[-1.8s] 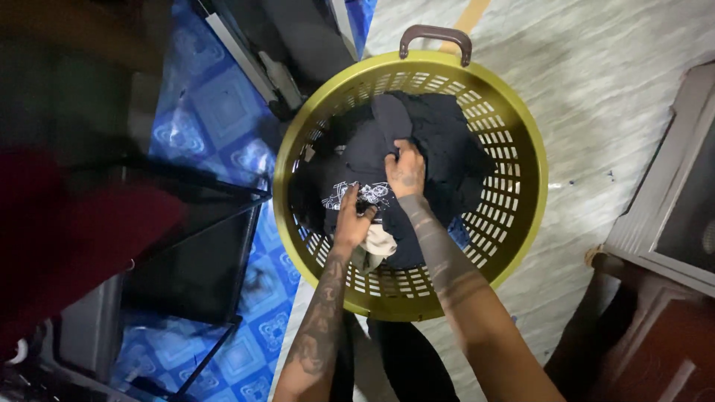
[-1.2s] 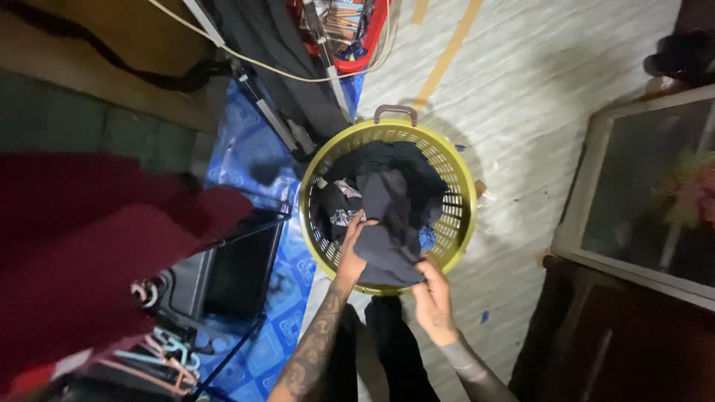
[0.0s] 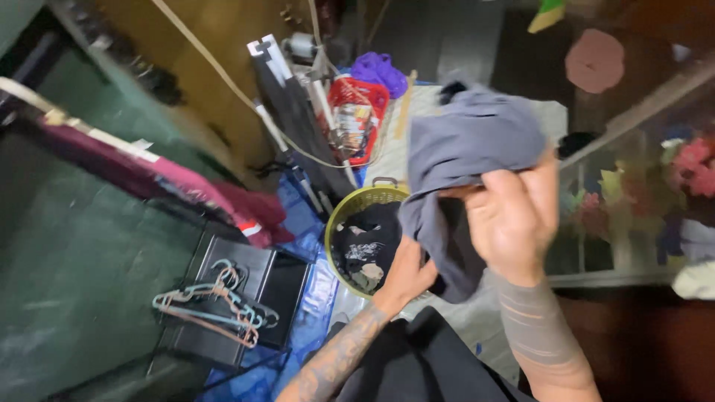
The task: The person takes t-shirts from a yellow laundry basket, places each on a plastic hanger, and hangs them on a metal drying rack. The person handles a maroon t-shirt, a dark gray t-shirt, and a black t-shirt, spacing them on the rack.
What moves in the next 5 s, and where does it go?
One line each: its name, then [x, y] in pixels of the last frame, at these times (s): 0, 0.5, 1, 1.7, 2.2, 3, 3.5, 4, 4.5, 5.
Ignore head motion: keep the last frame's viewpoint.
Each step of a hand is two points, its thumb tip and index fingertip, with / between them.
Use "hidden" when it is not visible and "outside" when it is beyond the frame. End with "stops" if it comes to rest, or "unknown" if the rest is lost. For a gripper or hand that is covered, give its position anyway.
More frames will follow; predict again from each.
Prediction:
dark gray printed t-shirt: [464, 168] [476, 191] [476, 203] [404, 232] [411, 218] [363, 257] [421, 247] [443, 224] [427, 192] [438, 147]
left hand: [441, 252]/[437, 234] [347, 239]/[334, 225] [307, 237]/[321, 213] [360, 259]/[360, 249] [310, 233]/[317, 233] [337, 220]/[353, 204] [363, 220]/[366, 214] [339, 193]/[340, 186] [315, 136]/[322, 132] [368, 175]/[363, 151]
right hand: [487, 172]/[502, 127] [597, 137]/[602, 158] [608, 159]/[617, 153] [441, 203]/[453, 195] [498, 160]/[500, 151] [397, 202]/[396, 192] [460, 184]/[467, 174] [500, 195]/[492, 179] [520, 147]/[522, 149] [578, 201]/[556, 190]

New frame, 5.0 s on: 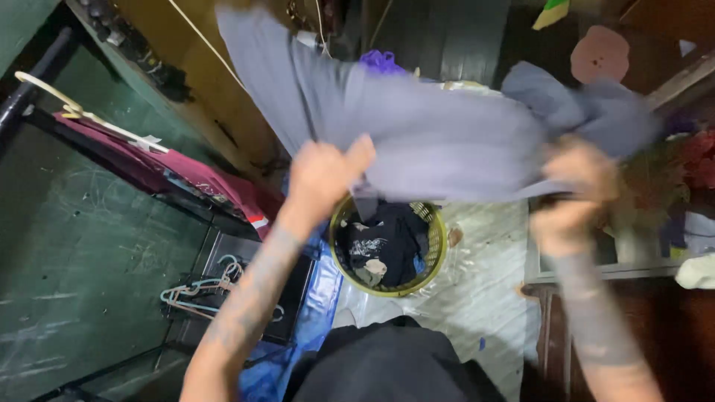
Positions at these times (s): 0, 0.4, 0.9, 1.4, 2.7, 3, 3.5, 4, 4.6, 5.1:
dark gray printed t-shirt: [436, 134] [405, 310] [414, 197] [415, 234] [417, 234] [405, 238] [390, 274] [354, 283] [292, 310] [280, 332]
left hand: [367, 165]/[362, 141] [329, 284]/[329, 284] [337, 276]/[340, 274] [326, 192]/[348, 166] [329, 235]/[321, 234] [343, 238]/[325, 241] [296, 274]/[311, 274] [259, 293]/[272, 283] [222, 346]/[219, 321] [237, 378]/[241, 341]
right hand: [572, 182]/[551, 173] [473, 275]/[471, 269] [482, 271]/[479, 268] [545, 196]/[518, 178] [496, 209]/[493, 212] [457, 208]/[489, 204] [461, 237]/[431, 237] [420, 239]/[399, 237] [369, 318]/[354, 334] [291, 308]/[307, 303]

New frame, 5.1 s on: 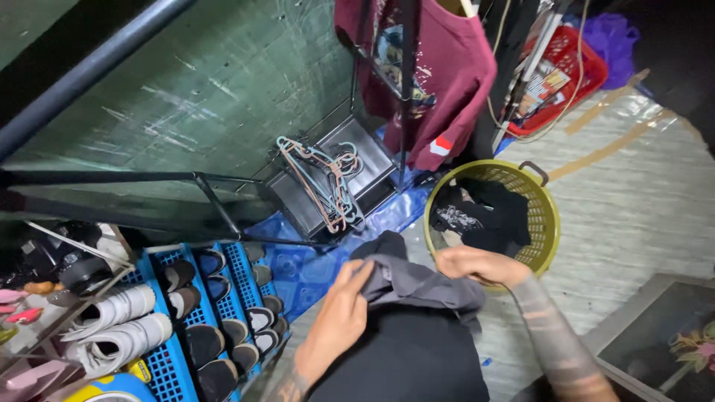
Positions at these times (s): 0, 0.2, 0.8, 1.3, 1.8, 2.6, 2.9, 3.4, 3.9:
dark gray printed t-shirt: [416, 285] [373, 263] [331, 228] [337, 233] [399, 247] [624, 279] [636, 269] [605, 281] [597, 268]
pink plastic hanger: [322, 184] [322, 184] [318, 178] [319, 177] [405, 202] outside outside outside [703, 198]
left hand: [355, 294]/[372, 263] [357, 291]/[376, 267] [307, 259]/[316, 238] [313, 265]/[325, 242] [384, 292]/[410, 270] [627, 226]/[705, 228] [668, 218]/outside [702, 225]/outside [599, 156]/[713, 132]
right hand: [441, 271]/[454, 276] [383, 248]/[392, 254] [332, 198]/[345, 199] [339, 200]/[335, 197] [425, 224]/[422, 225] outside outside outside outside

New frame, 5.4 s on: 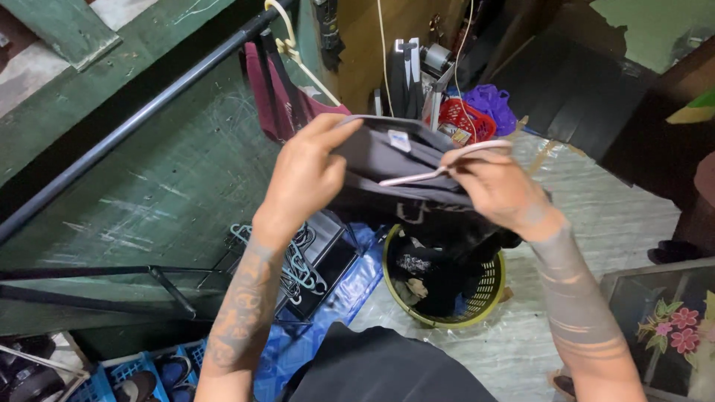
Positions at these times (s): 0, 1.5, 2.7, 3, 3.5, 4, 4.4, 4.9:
dark gray printed t-shirt: [413, 190] [286, 251] [254, 324] [237, 314] [240, 302] [266, 286] [290, 266] [291, 268]
pink plastic hanger: [436, 173] [278, 176] [163, 277] [162, 271] [186, 237] [241, 185] [280, 164] [286, 190]
left hand: [332, 159]/[364, 124] [184, 274]/[182, 269] [132, 356]/[132, 341] [128, 335]/[132, 327] [138, 330]/[139, 323] [137, 335]/[132, 316] [149, 310]/[155, 295] [202, 271]/[208, 255]
right hand: [453, 167]/[443, 164] [286, 171]/[265, 157] [305, 184]/[289, 178] [265, 192]/[252, 192] [272, 197]/[268, 193] [323, 166]/[317, 162] [355, 152]/[352, 149] [348, 184]/[343, 177]

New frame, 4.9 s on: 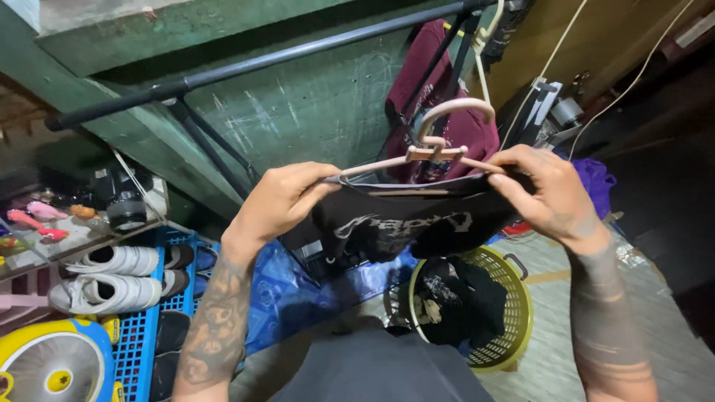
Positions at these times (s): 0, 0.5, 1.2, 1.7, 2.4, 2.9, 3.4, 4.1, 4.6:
dark gray printed t-shirt: [402, 223] [399, 228] [375, 224] [367, 224] [392, 231] [404, 207] [423, 220] [452, 231] [472, 241]
pink plastic hanger: [436, 156] [435, 155] [346, 141] [338, 144] [381, 145] [472, 92] [528, 115] [507, 126] [529, 153]
left hand: [332, 186]/[341, 176] [320, 188]/[332, 173] [307, 161]/[310, 169] [298, 163]/[302, 175] [338, 166]/[325, 177] [308, 144]/[300, 122] [299, 156]/[303, 147] [360, 159]/[368, 146] [396, 185]/[400, 179]
right hand: [491, 178]/[486, 170] [463, 166]/[456, 164] [441, 160]/[436, 149] [471, 176]/[457, 159] [457, 170]/[448, 154] [525, 124]/[516, 125] [572, 150]/[565, 128] [561, 154]/[555, 142] [580, 168]/[570, 162]

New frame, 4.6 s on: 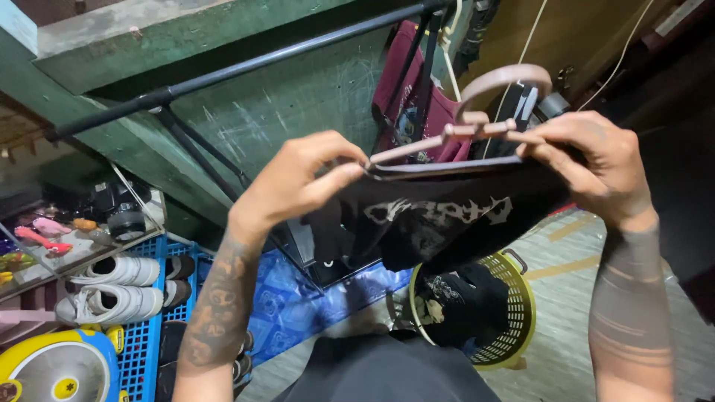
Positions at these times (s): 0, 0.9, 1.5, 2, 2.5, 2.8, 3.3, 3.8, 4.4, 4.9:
dark gray printed t-shirt: [436, 218] [544, 247] [639, 217] [643, 261] [520, 228] [438, 174] [393, 140] [380, 137] [388, 128] [381, 122]
pink plastic hanger: [478, 132] [641, 168] outside [664, 123] [549, 131] [463, 73] [412, 53] [397, 34] [418, 54] [411, 39]
left hand: [359, 170]/[365, 165] [626, 259]/[601, 261] [529, 195]/[521, 177] [531, 226]/[507, 199] [444, 216]/[433, 208] [406, 186]/[404, 178] [373, 160]/[375, 149] [371, 131]/[362, 106] [365, 137]/[357, 118] [377, 145]/[373, 123]
right hand: [529, 144]/[521, 139] [592, 195]/[575, 194] outside unknown

